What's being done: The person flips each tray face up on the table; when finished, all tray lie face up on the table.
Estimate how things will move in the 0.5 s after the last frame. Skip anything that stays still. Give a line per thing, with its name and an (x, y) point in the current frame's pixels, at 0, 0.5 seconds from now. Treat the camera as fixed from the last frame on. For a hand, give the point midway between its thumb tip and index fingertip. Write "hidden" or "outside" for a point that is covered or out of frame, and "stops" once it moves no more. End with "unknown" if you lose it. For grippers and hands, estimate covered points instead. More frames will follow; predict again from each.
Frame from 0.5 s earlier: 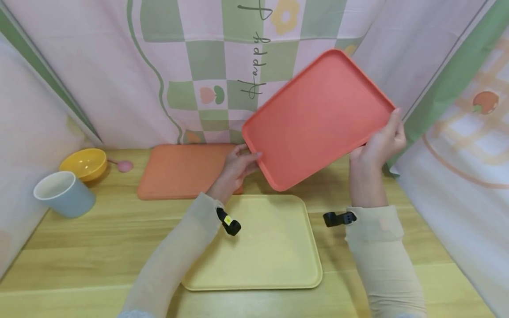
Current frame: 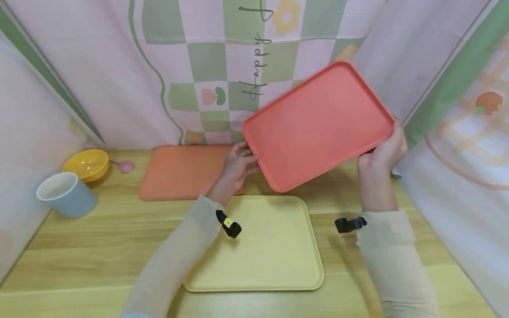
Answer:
red tray: (317, 125) (311, 138)

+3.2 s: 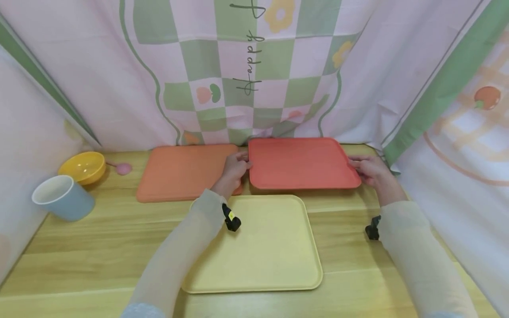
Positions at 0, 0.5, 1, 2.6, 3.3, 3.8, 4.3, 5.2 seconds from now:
left hand: (262, 158) (265, 160) (267, 164) (265, 164) (252, 160) (233, 162) (212, 164) (181, 160)
right hand: (355, 159) (356, 158) (355, 159) (357, 155) (329, 149) (303, 150) (287, 151) (266, 153)

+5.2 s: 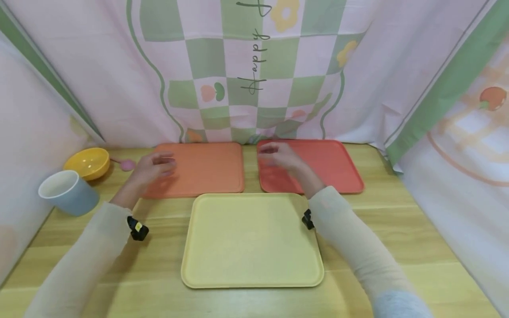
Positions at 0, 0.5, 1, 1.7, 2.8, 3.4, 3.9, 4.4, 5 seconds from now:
orange tray: (194, 169) (194, 169) (194, 169) (194, 169) (193, 167) (193, 164) (197, 161) (200, 157) (195, 150)
left hand: (185, 159) (173, 158) (164, 158) (159, 162) (159, 164) (156, 160) (161, 156) (163, 149) (159, 137)
right hand: (270, 153) (261, 154) (255, 156) (250, 159) (247, 158) (249, 156) (257, 154) (261, 151) (261, 147)

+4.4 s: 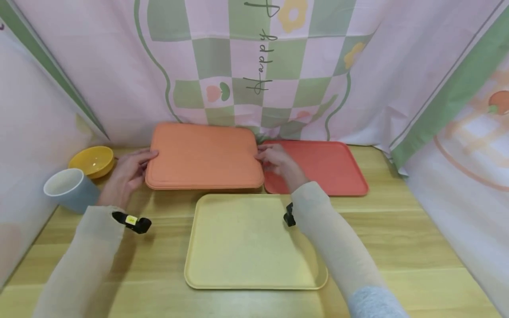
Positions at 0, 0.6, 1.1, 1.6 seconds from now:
orange tray: (204, 156) (200, 149) (200, 146) hidden
left hand: (168, 148) (164, 136) (170, 123) unknown
right hand: (265, 151) (265, 147) (244, 147) unknown

